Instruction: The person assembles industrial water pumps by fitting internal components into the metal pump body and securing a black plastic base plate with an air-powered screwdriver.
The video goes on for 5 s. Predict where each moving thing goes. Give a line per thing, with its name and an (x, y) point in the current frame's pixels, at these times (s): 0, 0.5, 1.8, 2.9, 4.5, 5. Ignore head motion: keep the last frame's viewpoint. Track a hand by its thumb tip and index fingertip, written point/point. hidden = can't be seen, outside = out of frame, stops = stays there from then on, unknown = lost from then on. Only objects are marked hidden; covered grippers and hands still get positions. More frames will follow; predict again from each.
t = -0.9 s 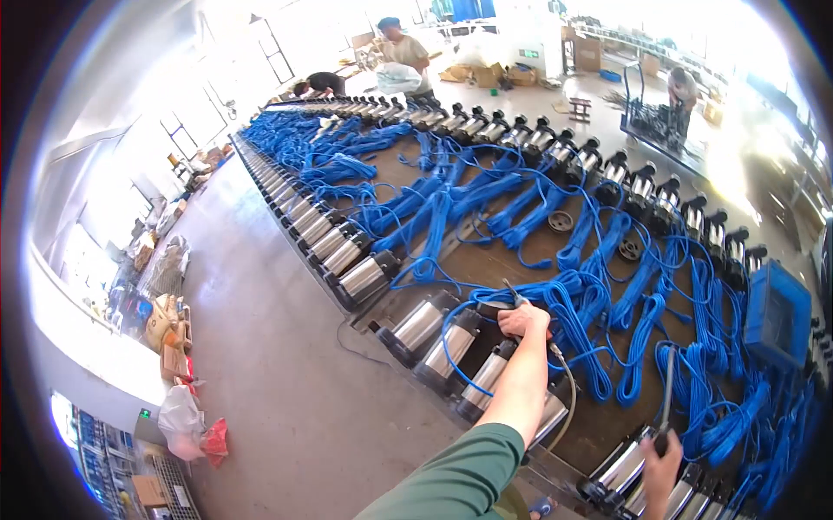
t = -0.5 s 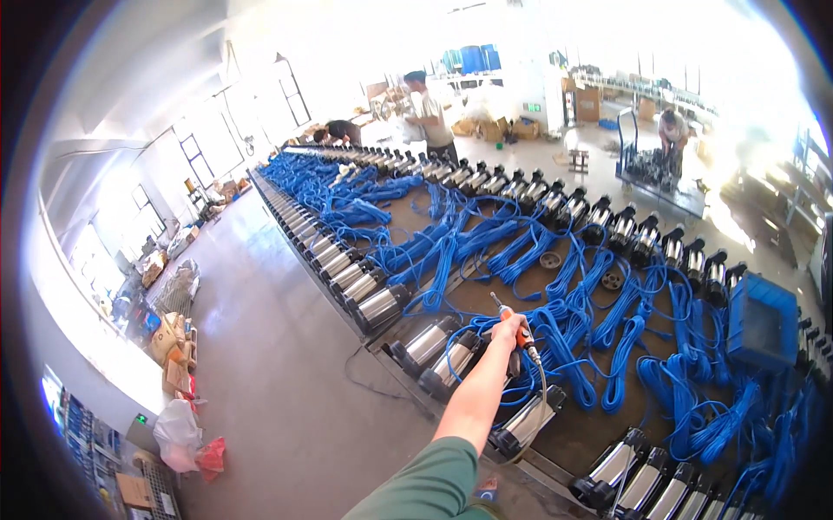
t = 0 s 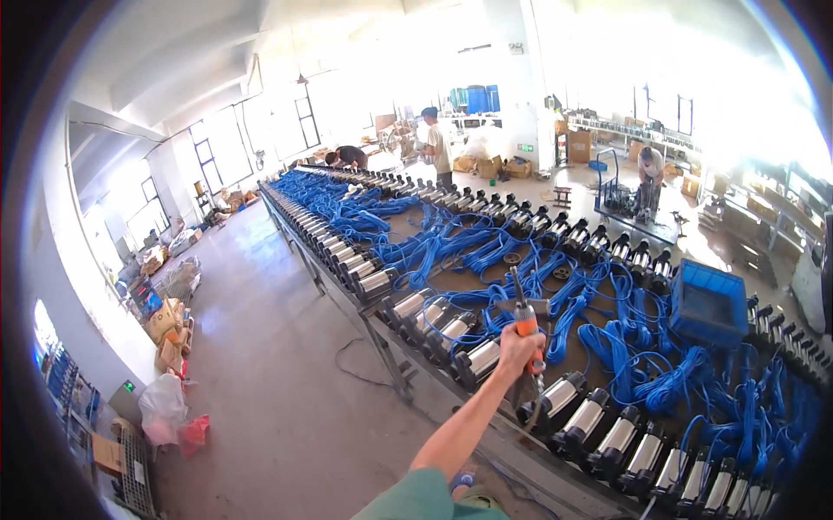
orange air-powered screwdriver: (527, 331) (730, 509) hidden hidden hidden hidden
left hand: (542, 340)/(538, 337) outside/(746, 511) unknown

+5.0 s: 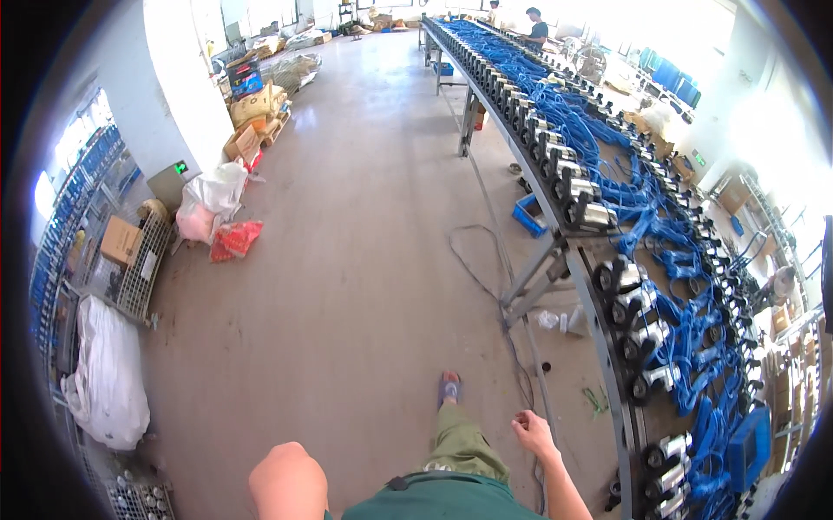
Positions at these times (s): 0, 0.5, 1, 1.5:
right hand: (513, 423)/(519, 417) (477, 207)/(480, 207) (500, 200)/(504, 208) (458, 118)/(461, 123)

